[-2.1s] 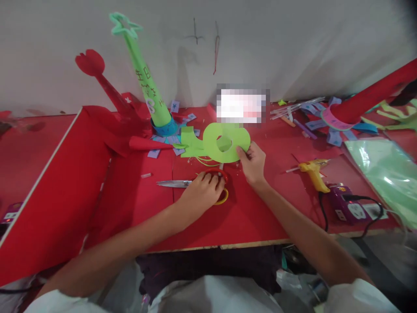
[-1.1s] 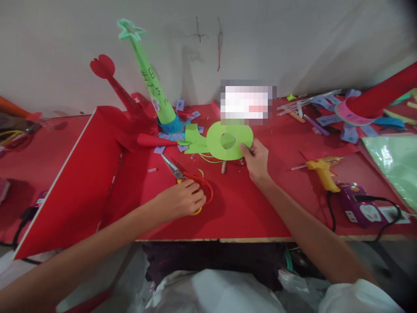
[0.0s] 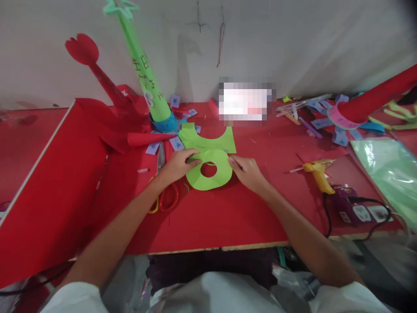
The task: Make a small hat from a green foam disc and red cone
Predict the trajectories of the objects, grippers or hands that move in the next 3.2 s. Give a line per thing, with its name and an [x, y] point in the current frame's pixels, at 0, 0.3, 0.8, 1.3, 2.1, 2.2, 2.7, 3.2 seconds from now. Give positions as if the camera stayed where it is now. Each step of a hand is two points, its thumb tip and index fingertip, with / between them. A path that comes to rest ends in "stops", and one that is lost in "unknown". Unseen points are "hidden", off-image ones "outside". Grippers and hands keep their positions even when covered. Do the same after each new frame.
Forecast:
small red cone: [148, 138] [148, 138] [154, 138] [216, 178] [231, 159] [219, 162] [216, 154] [225, 163]
left hand: [202, 160]/[199, 158] [200, 162]/[200, 152] [154, 143]/[157, 134] [211, 166]/[214, 168] [206, 161]/[205, 163] [209, 161]/[207, 162] [200, 153]/[193, 154] [202, 157]/[200, 159]
right hand: [227, 159]/[237, 171] [230, 159]/[238, 170] [233, 159]/[234, 168] [224, 170]/[210, 164] [213, 175]/[217, 168] [214, 176]/[217, 161] [226, 158]/[223, 149] [218, 177]/[230, 149]

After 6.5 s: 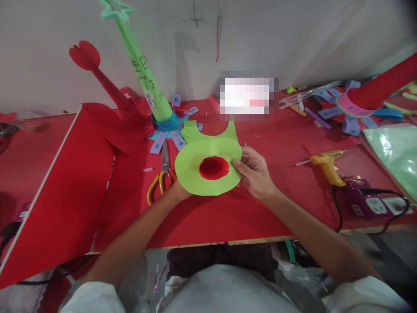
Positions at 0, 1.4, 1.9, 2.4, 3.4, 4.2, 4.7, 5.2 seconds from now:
green foam disc with hole: [210, 166] [218, 161] [221, 161] [221, 163] [222, 161] [221, 163] stops
small red cone: [214, 168] [221, 163] [224, 164] [221, 168] stops

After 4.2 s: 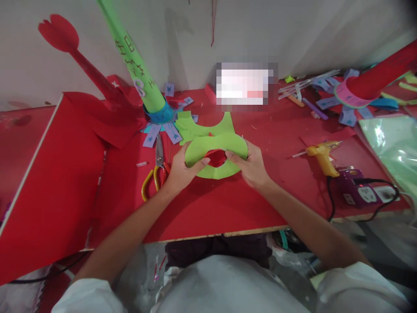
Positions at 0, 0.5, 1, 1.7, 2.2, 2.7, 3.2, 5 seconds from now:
left hand: [212, 161]/[202, 143] [207, 156]/[201, 142] [208, 158]/[200, 141] [204, 159]/[198, 169] [197, 153]/[192, 164] [203, 157]/[195, 168] [201, 152]/[190, 134] [210, 156]/[199, 147]
right hand: [224, 152]/[223, 145] [223, 152]/[222, 147] [219, 156]/[222, 146] [214, 160]/[218, 150] [214, 164]/[217, 145] [219, 158]/[217, 146] [223, 158]/[222, 152] [214, 163]/[221, 142]

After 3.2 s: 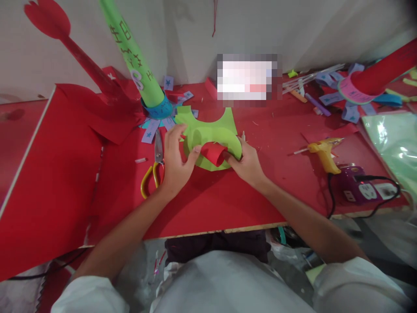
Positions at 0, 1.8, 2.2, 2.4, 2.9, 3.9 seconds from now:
left hand: [201, 148]/[190, 129] [211, 152]/[199, 143] [210, 152]/[199, 143] [209, 151]/[199, 140] [212, 154]/[199, 132] [211, 153]/[205, 147]
right hand: [224, 154]/[223, 148] [215, 159]/[222, 138] [219, 152]/[222, 142] [219, 152]/[223, 143] [223, 149]/[226, 141] [224, 149]/[228, 151]

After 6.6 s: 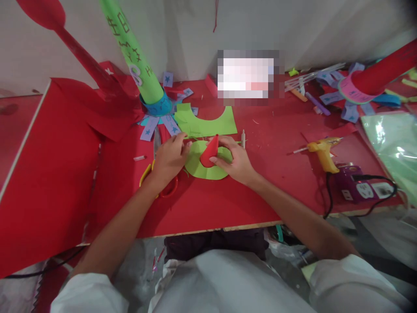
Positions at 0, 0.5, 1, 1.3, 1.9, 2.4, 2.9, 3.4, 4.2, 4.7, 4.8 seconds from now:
green foam disc with hole: [208, 160] [212, 158] [213, 156] [212, 154] [211, 152] [212, 152] [213, 153] [216, 153] [216, 158] [214, 161] [213, 161]
small red cone: [210, 152] [215, 152] [217, 151] [222, 150] [234, 149] [233, 150] [226, 156] [227, 154] [223, 154] stops
left hand: [191, 142]/[190, 138] [194, 142]/[196, 137] [197, 154]/[200, 153] [202, 148]/[205, 152] [209, 154]/[207, 149] [204, 145]/[213, 147] [209, 150]/[213, 150] [210, 151]/[214, 152] [208, 150]/[213, 153] [210, 153]/[211, 149] [209, 154]/[211, 150]
right hand: [208, 159]/[208, 142] [213, 155]/[211, 144] [214, 157]/[212, 146] [216, 158]/[215, 146] [224, 158]/[228, 143] [222, 158]/[223, 144] [218, 163]/[215, 149] [217, 158]/[214, 148] [213, 161]/[211, 152] [212, 161]/[212, 155] [211, 163]/[211, 155]

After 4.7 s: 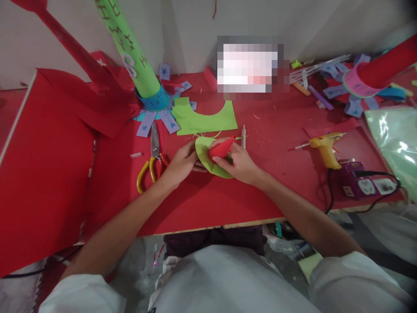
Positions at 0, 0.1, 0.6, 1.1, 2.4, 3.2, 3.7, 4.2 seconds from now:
small red cone: [222, 149] [220, 150] [218, 147] [218, 140] [214, 156] [218, 164] [227, 165] [231, 167]
left hand: [210, 149]/[210, 145] [208, 151]/[210, 146] [224, 147]/[225, 120] [225, 142]/[225, 144] [195, 137]/[194, 139] [199, 142]/[205, 152] [207, 167]/[214, 164] [199, 158]/[205, 158]
right hand: [212, 158]/[212, 151] [211, 160]/[210, 151] [209, 161]/[208, 153] [214, 160]/[212, 153] [209, 164]/[206, 152] [213, 169]/[209, 161] [212, 175]/[208, 152] [214, 174]/[211, 161]

